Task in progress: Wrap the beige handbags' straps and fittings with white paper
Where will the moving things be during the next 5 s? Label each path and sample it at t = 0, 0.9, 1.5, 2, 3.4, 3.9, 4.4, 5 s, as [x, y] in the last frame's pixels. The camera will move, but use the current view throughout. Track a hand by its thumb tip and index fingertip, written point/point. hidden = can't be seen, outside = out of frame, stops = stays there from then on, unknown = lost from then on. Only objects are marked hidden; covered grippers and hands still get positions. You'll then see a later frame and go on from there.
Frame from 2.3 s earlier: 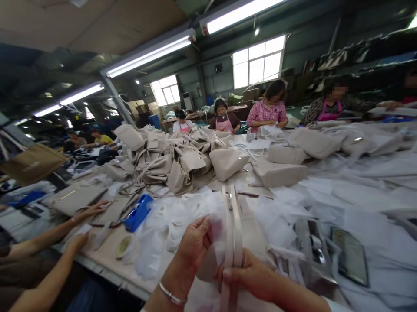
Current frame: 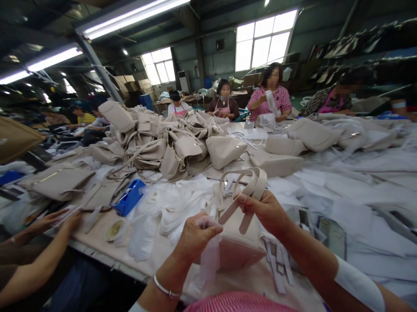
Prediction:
white paper sleeve: [209, 251] [209, 250] [209, 247] [210, 247] [208, 253] [214, 245] [227, 244] [223, 242]
left hand: [222, 228]/[217, 234] [221, 229]/[218, 233] [220, 225]/[216, 231] [221, 227]/[217, 231] [221, 214]/[222, 222] [227, 235]/[222, 247] [236, 240]/[234, 241] [236, 237]/[233, 235]
right hand: [239, 195]/[240, 204] [235, 192]/[240, 205] [236, 191]/[240, 203] [234, 192]/[238, 204] [220, 226]/[215, 241] [242, 190]/[226, 203] [251, 184]/[231, 196] [244, 194]/[226, 196]

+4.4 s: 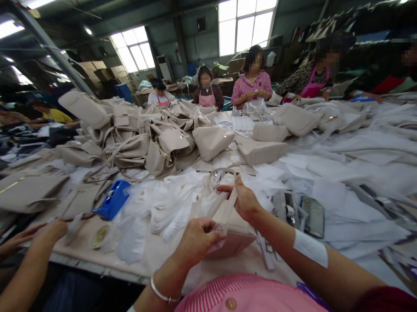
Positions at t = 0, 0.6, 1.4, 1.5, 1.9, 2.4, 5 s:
beige handbag with straps: [227, 222] [225, 222] [222, 226] [222, 226] [221, 230] [221, 233] [222, 216]
white paper sleeve: [216, 239] [212, 238] [211, 249] [211, 249] [205, 246] [198, 255] [199, 225]
left hand: [226, 234]/[223, 235] [225, 231]/[222, 229] [215, 242]/[217, 247] [215, 238]/[217, 244] [209, 228]/[213, 233] [205, 228]/[209, 234] [201, 207]/[202, 209]
right hand: [238, 176]/[219, 189] [231, 186]/[214, 190] [227, 194]/[209, 191] [225, 197]/[208, 194] [212, 230]/[198, 217] [211, 232]/[202, 236] [207, 185]/[202, 191]

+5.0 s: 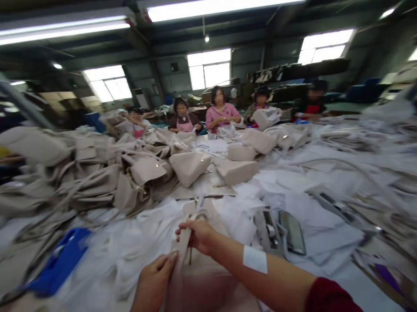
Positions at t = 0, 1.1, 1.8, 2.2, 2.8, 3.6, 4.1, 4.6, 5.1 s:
beige handbag with straps: [203, 260] [212, 235] [198, 272] [201, 278] [203, 276] [201, 270] [203, 262] [203, 256] [198, 229]
white paper sleeve: [175, 282] hidden outside outside [185, 284] outside [183, 295] [188, 269] [192, 235]
right hand: [184, 221]/[179, 230] [191, 233]/[190, 231] [178, 248]/[178, 249] [181, 265]/[185, 264] [184, 253]/[182, 255] [185, 250]/[184, 251] [199, 217]/[203, 222] [197, 220]/[199, 224] [194, 223]/[195, 221]

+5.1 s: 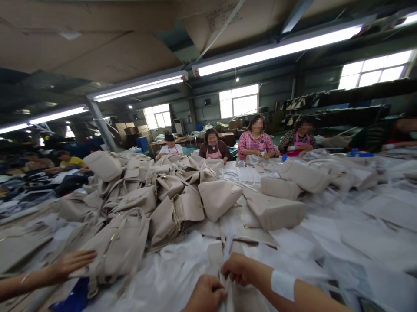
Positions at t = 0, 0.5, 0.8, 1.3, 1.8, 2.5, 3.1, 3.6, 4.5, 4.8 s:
beige handbag with straps: [233, 290] [235, 299] outside outside outside outside outside outside outside outside
white paper sleeve: [225, 296] outside outside outside outside outside outside outside outside outside
left hand: [223, 295]/[226, 301] [221, 291]/[223, 295] [223, 299]/[222, 286] [224, 303]/[222, 299] outside outside outside [222, 303]/[224, 308] [223, 276]/[226, 280] [224, 273]/[226, 277]

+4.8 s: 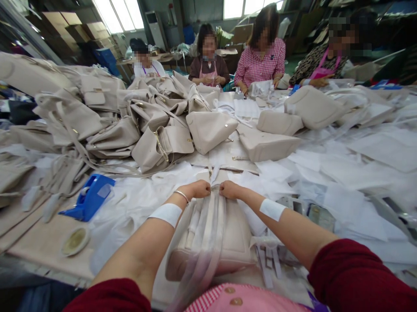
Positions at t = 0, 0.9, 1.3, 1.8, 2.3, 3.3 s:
white paper sleeve: [205, 247] [206, 247] [204, 245] [205, 247] [206, 249] [213, 231]
left hand: [208, 193]/[209, 196] [207, 198]/[208, 199] [209, 194]/[209, 196] [207, 197]/[207, 199] [212, 202]/[210, 200] [209, 220]/[203, 214]
right hand: [221, 194]/[221, 195] [224, 194]/[223, 196] [222, 195]/[222, 196] [223, 198]/[222, 199] [222, 197]/[223, 198] [223, 201]/[226, 203]

